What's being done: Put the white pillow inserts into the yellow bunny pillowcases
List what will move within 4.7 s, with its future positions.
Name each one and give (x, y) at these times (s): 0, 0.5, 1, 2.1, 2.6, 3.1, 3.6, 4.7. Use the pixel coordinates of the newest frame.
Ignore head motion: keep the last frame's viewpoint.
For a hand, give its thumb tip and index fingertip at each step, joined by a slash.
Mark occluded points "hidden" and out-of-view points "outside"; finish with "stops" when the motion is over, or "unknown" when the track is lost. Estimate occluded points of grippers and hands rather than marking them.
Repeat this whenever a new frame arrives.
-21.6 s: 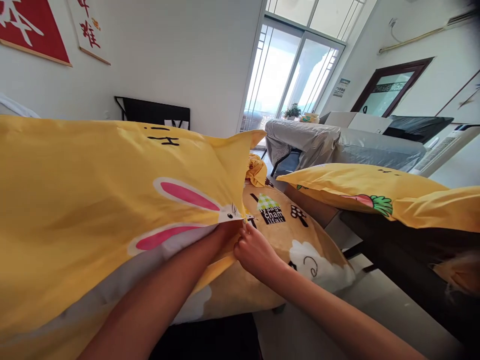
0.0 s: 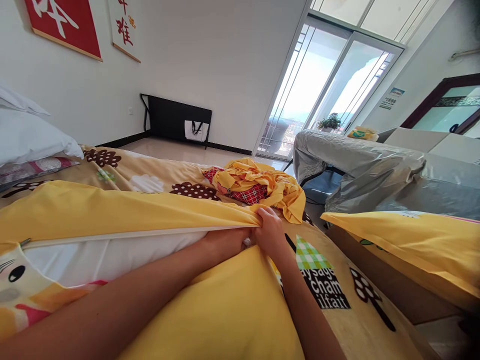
left hand: (258, 244)/(264, 228) (258, 244)/(263, 224) (260, 248)/(264, 228) (254, 244)/(258, 235) (252, 247)/(253, 240) (253, 244)/(256, 237) (250, 247)/(256, 238) (250, 223)/(255, 211)
right hand: (261, 227)/(254, 223) (257, 225)/(250, 216) (254, 221)/(250, 214) (248, 219)/(249, 217) (250, 218)/(250, 215) (250, 216)/(249, 212) (250, 214)/(250, 212) (256, 221)/(255, 213)

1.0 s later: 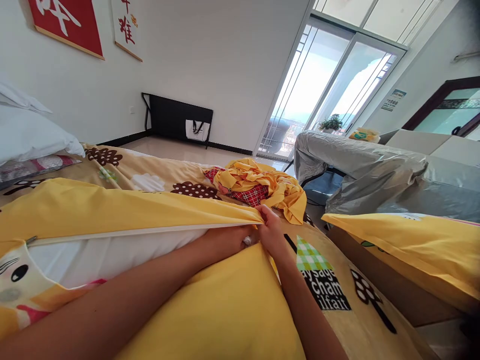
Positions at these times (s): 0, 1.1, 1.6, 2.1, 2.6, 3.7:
left hand: (262, 248)/(266, 228) (255, 244)/(259, 235) (253, 248)/(254, 240) (254, 244)/(257, 237) (251, 247)/(257, 238) (251, 223)/(256, 211)

